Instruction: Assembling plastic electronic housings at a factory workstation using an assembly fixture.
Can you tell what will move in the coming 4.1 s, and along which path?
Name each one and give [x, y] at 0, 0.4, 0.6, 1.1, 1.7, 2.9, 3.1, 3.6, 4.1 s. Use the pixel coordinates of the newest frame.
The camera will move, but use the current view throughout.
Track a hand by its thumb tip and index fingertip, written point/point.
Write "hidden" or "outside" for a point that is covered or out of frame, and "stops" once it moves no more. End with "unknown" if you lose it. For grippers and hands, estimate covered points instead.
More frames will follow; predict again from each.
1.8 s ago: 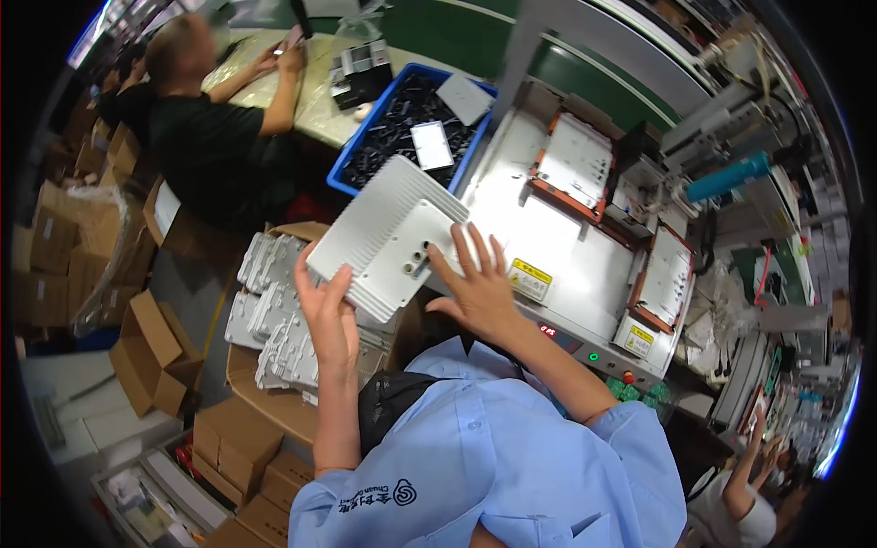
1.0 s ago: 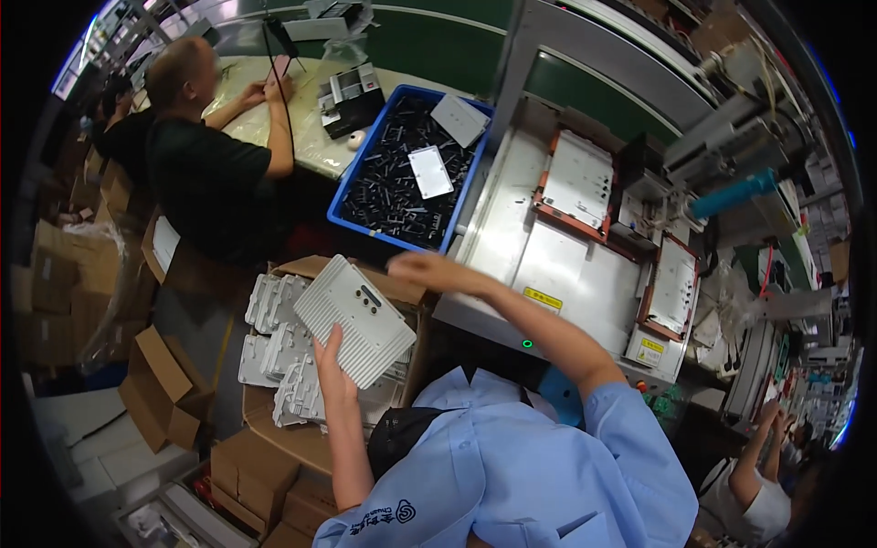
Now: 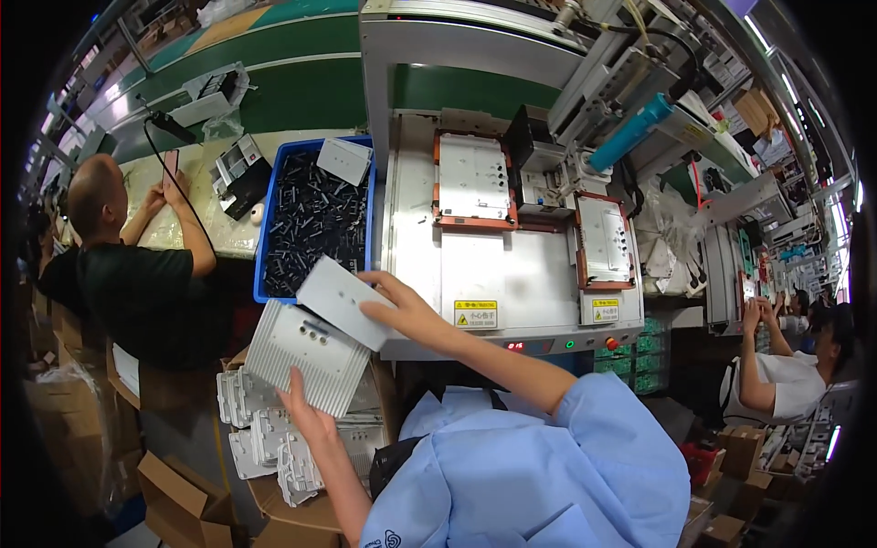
white ribbed plastic housing: [307, 358] [379, 321] [413, 325] [420, 337] [424, 343] [427, 345] [428, 345] [429, 345] [421, 353]
flat grey cover plate: [347, 301] [461, 311] [457, 318] [476, 327] [480, 331] [483, 332] [482, 332] [481, 331] [451, 336]
left hand: [294, 368]/[279, 354] [372, 332]/[352, 312] [415, 331]/[391, 309] [431, 344]/[401, 322] [433, 349]/[404, 330] [437, 350]/[412, 332] unknown
right hand: [364, 303]/[358, 278] [468, 307]/[464, 291] [470, 312]/[470, 293] [464, 327]/[474, 311] [464, 332]/[470, 325] [467, 336]/[471, 330] [467, 336]/[469, 329] [467, 336]/[471, 328] [455, 343]/[459, 333]

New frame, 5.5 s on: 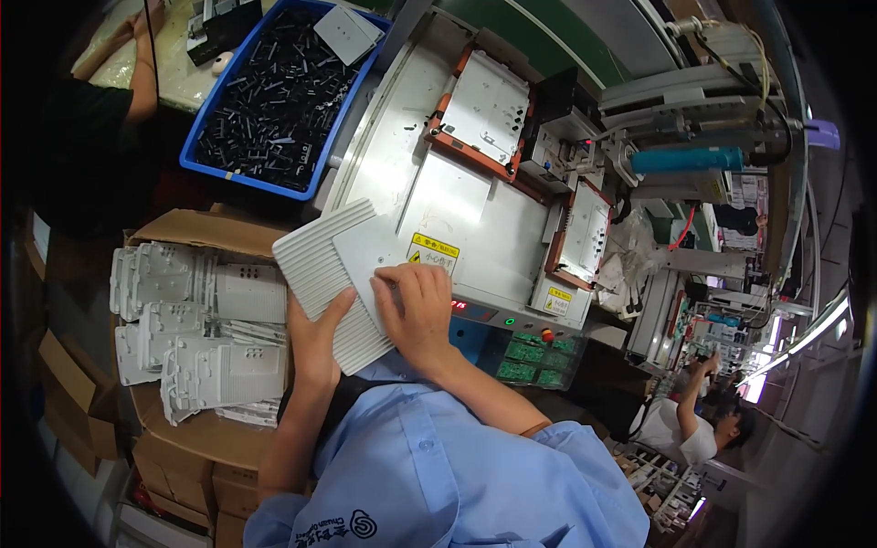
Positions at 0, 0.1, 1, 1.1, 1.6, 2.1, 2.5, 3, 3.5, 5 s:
white ribbed plastic housing: [338, 285] [330, 290] [286, 301] [286, 302] [287, 299] [321, 286] [411, 297] [462, 308] [461, 315] [427, 306]
flat grey cover plate: [373, 266] [363, 271] [306, 275] [307, 275] [310, 274] [368, 274] [467, 295] [507, 309] [501, 311] [477, 301]
left hand: [351, 295]/[325, 265] [340, 303]/[314, 277] [288, 319]/[270, 307] [290, 319]/[271, 308] [290, 318]/[268, 302] [329, 315]/[298, 277] [417, 323]/[386, 283] [469, 333]/[444, 297] [469, 337]/[445, 302] [436, 327]/[408, 291]
right hand: [381, 284]/[385, 274] [371, 290]/[374, 279] [317, 299]/[314, 281] unknown

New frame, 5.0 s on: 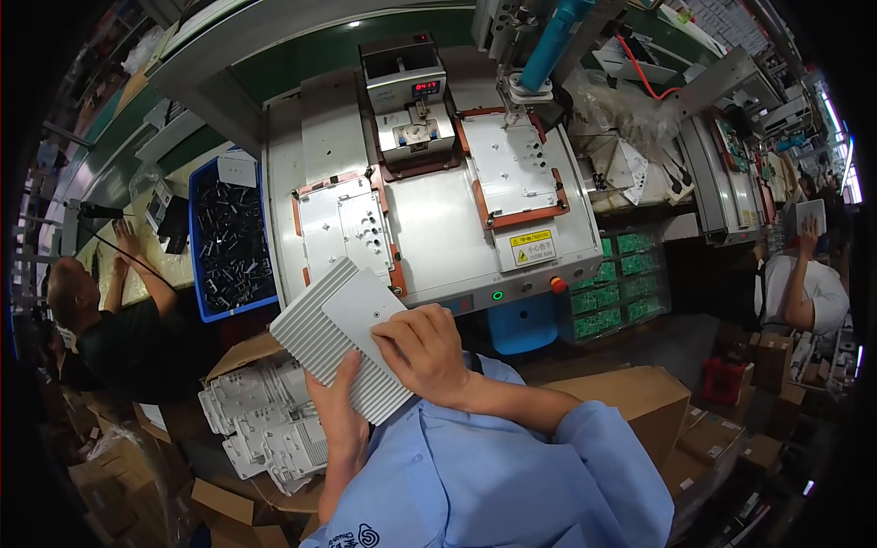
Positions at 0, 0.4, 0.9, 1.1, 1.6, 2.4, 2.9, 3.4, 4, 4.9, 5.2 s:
white ribbed plastic housing: [345, 340] [344, 340] [326, 345] [280, 358] [275, 367] [280, 357] [290, 337] [279, 318] [339, 305] [306, 327] [361, 348]
flat grey cover plate: [369, 318] [368, 318] [349, 322] [288, 333] [285, 340] [299, 333] [301, 315] [278, 302] [336, 297] [356, 308] hidden
white ribbed plastic housing: [345, 230] [345, 230] [345, 230] [345, 230] [345, 230] [345, 230] [341, 238] [671, 175] [636, 181] [619, 177] [619, 177]
left hand: [353, 355]/[330, 335] [353, 354]/[330, 334] [326, 351]/[311, 331] [270, 365]/[264, 349] [266, 373]/[257, 358] [274, 363]/[266, 348] [273, 346]/[270, 327] [257, 325]/[267, 310] [302, 321]/[305, 309] [325, 361]/[310, 337] [348, 366]/[371, 353]
right hand: [383, 338]/[381, 329] [385, 338]/[383, 330] [402, 319]/[400, 308] [434, 270]/[434, 262] [408, 282]/[418, 258] [384, 172]/[401, 175] [364, 251]/[384, 234] [681, 216]/[681, 213] [630, 196]/[629, 198] [412, 299]/[394, 323] [403, 272]/[385, 287]

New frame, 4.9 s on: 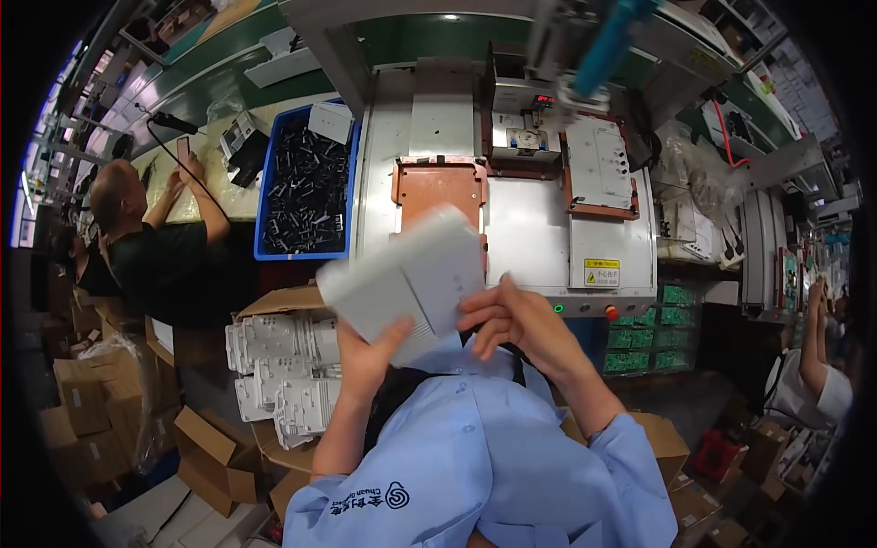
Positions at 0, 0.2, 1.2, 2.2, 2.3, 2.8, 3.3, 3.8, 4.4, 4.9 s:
white ribbed plastic housing: [404, 285] [451, 318] [444, 220] [440, 206] stops
white ribbed plastic housing: [325, 341] [325, 341] [325, 341] [373, 339] [373, 341] [316, 346] [291, 307] [309, 311] [317, 350] [305, 332]
flat grey cover plate: [330, 122] [330, 122] [330, 122] [330, 122] [330, 122] [330, 122] [330, 122] [330, 122] [336, 118] [305, 162]
small black plastic insert: hidden hidden hidden hidden [337, 185] [345, 153] [293, 280] [309, 287] [306, 324] [296, 306]
left hand: [402, 324]/[391, 297] [418, 335]/[450, 327] [461, 247]/[443, 210] [352, 347]/[352, 365] [351, 353]/[351, 368] [287, 365]/[285, 358] [260, 330]/[259, 317] [269, 329]/[273, 314] [269, 361]/[279, 350] [260, 347]/[270, 335]
right hand: [503, 286]/[475, 305] [502, 260]/[475, 269] [479, 214]/[500, 225] [332, 219]/[339, 214] [335, 185]/[339, 182] [342, 155]/[346, 151] [301, 280]/[302, 269] [308, 289]/[309, 283] [352, 131]/[340, 112] [318, 173]/[317, 145]

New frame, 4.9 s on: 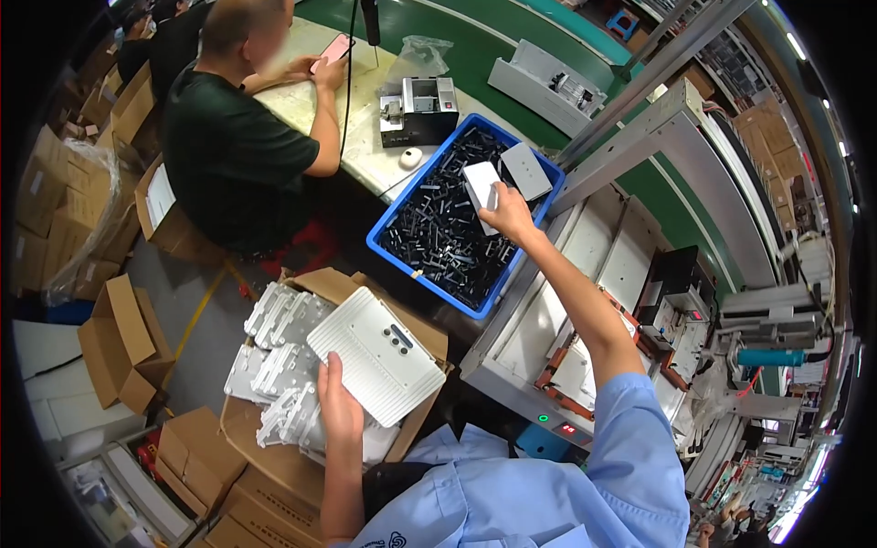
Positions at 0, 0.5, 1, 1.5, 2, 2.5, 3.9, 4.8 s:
white ribbed plastic housing: [375, 356] [447, 369] [603, 409] [627, 474] [595, 423] [569, 426] [604, 429] [527, 400]
flat grey cover plate: [482, 189] [485, 353] [618, 406] hidden hidden hidden hidden hidden
left hand: [331, 355]/[340, 340] [399, 357]/[403, 334] [546, 391]/[544, 364] [607, 446]/[605, 419] [559, 427]/[561, 398] [535, 434]/[537, 401] [565, 436]/[560, 400] [456, 393]/[463, 355]
right hand: [482, 209]/[497, 180] [472, 381]/[494, 332] [596, 415]/[613, 385] [634, 481]/[644, 482] [672, 367]/[679, 362] [659, 326]/[666, 326] [661, 449]/[664, 444] [515, 428]/[520, 407]

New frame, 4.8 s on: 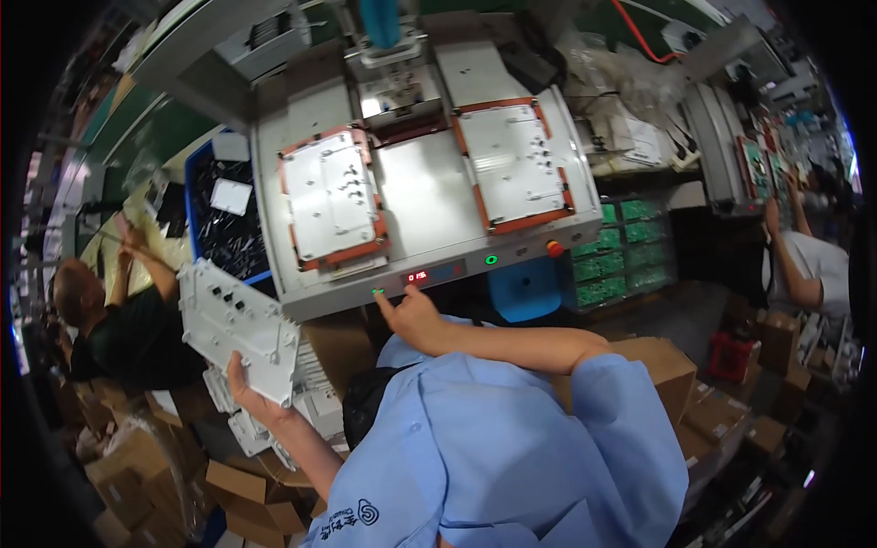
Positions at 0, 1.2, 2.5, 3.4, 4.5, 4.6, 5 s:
white ribbed plastic housing: [513, 163] [513, 163] [655, 146] [646, 128] stops
white ribbed plastic housing: [238, 330] [351, 273] [430, 216] [536, 164] [502, 169] stops
left hand: [233, 356]/[233, 325] [340, 296]/[338, 262] [415, 232]/[411, 222] [505, 181]/[482, 144] [521, 221]/[524, 159] stops
right hand: [396, 313]/[376, 295] [525, 106]/[527, 103] [666, 156]/[664, 165] [574, 159]/[567, 162] [540, 159]/[547, 162] [542, 137]/[542, 129] [527, 115]/[521, 110]

